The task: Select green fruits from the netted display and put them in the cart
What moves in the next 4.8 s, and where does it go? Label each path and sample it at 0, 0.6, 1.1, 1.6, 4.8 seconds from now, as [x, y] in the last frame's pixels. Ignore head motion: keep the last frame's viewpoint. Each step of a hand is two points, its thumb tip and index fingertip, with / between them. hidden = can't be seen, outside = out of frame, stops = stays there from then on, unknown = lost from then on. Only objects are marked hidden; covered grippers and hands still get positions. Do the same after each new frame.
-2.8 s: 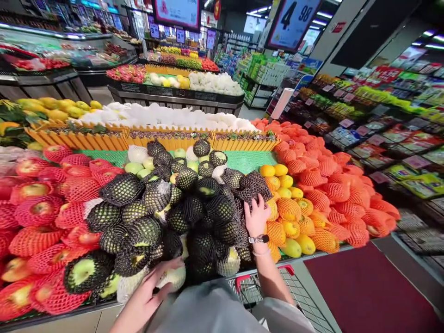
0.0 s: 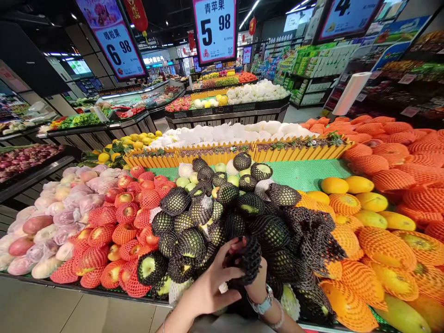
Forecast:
black foam net sleeve: [248, 259] hidden hidden [250, 257] [225, 252]
green apple: [182, 183] [182, 183] [183, 180] [169, 167] [208, 257]
left hand: [240, 297]/[248, 278] [176, 178]/[183, 176] [181, 185]/[189, 180] [172, 174]/[167, 160] [203, 248]/[206, 237]

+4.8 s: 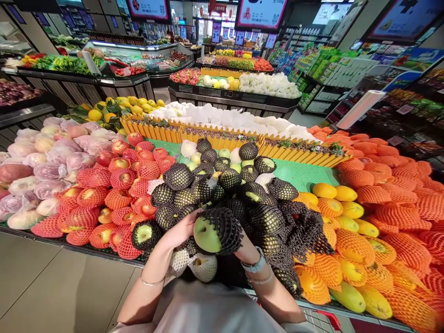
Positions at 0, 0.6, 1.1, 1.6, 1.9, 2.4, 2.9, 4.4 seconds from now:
black foam net sleeve: [226, 230] [241, 228] [235, 215] [223, 218] [219, 221] [213, 219] [218, 218] [201, 234]
green apple: [209, 232] [219, 222] [227, 213] [221, 218] [219, 222] [211, 219] [216, 218] [201, 234]
left hand: [206, 223]/[208, 214] [206, 217]/[210, 213] [226, 229]/[218, 221] [210, 225]/[207, 208] [214, 237]/[209, 207] [208, 234]/[189, 206] [212, 232]/[197, 208] unknown

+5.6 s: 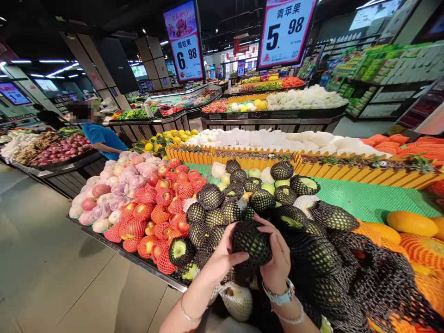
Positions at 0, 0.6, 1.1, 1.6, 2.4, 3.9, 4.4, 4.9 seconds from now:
black foam net sleeve: [250, 243] [215, 168] [216, 174] [213, 177] stops
green apple: [250, 243] [215, 168] [216, 174] [213, 177] stops
black foam net sleeve: hidden hidden [380, 252] [349, 256] [245, 260] hidden hidden [241, 246]
green apple: [268, 189] [268, 189] [268, 189] [268, 189] [268, 189] [265, 182] [274, 209] [267, 239]
left hand: [248, 256]/[242, 224] [218, 172]/[216, 162] [218, 177]/[217, 171] [200, 216]/[204, 209] [236, 256]/[229, 260] unknown
right hand: [272, 236]/[255, 230] [374, 287]/[364, 272] [382, 273]/[381, 262] [364, 253]/[357, 246] [251, 262]/[251, 256] [266, 188]/[264, 177] [277, 218]/[287, 184] [276, 250]/[263, 215]

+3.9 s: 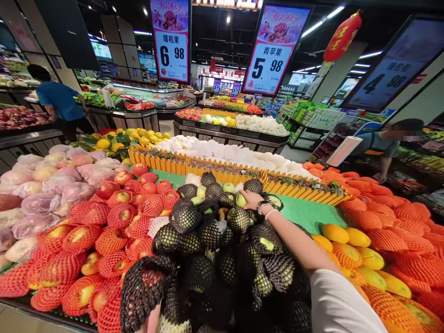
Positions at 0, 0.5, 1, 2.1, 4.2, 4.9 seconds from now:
black foam net sleeve: hidden hidden [226, 285] [235, 281] [250, 271] [247, 301]
green apple: [241, 199] [269, 240] [263, 280] [237, 283] [249, 270] [245, 293]
right hand: [241, 205]/[239, 194] [275, 256]/[275, 211] [280, 302]/[254, 247] [249, 279]/[240, 259] [267, 278]/[249, 248] outside/[252, 261]

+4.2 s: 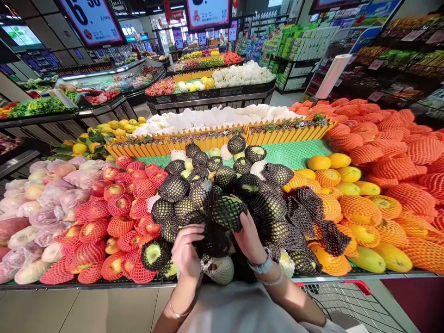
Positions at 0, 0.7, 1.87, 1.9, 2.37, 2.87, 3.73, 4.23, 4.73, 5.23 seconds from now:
black foam net sleeve: [228, 212] [221, 231] [203, 221] [203, 221] [212, 229] [212, 229] [214, 217] [216, 221] [211, 217] [210, 220]
green apple: [228, 212] [221, 227] [203, 221] [203, 221] [211, 227] [212, 228] [215, 218] [216, 221] [212, 217] [211, 220]
right hand: [239, 212]/[228, 196] [221, 259]/[228, 204] [218, 224]/[214, 224] [218, 225]/[214, 225] [223, 236]/[218, 203] [204, 250]/[210, 210] [209, 231]/[212, 206] [237, 207]/[213, 199] [204, 227]/[206, 201] [225, 222]/[212, 210]

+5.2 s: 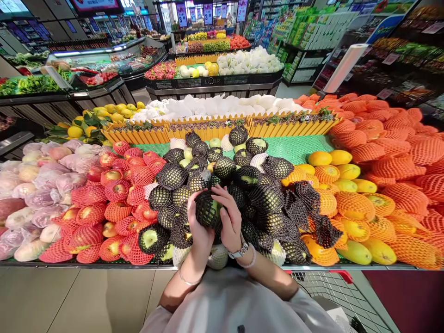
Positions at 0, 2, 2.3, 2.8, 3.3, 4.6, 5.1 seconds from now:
black foam net sleeve: [207, 209] [208, 217] [207, 217] [209, 215] [212, 219] [195, 210] [204, 211]
green apple: [208, 209] [208, 217] [207, 217] [209, 215] [212, 219] [198, 210] [207, 211]
left hand: [194, 201]/[201, 196] [195, 206]/[205, 199] [194, 207]/[203, 199] [201, 219]/[202, 207] [209, 225]/[208, 209] [172, 207]/[183, 191] [183, 210]/[189, 190]
right hand: [223, 211]/[210, 199] [212, 216]/[198, 205] [214, 216]/[199, 210] [219, 223]/[209, 192] [226, 215]/[214, 205] [217, 224]/[217, 180] [202, 234]/[198, 192]

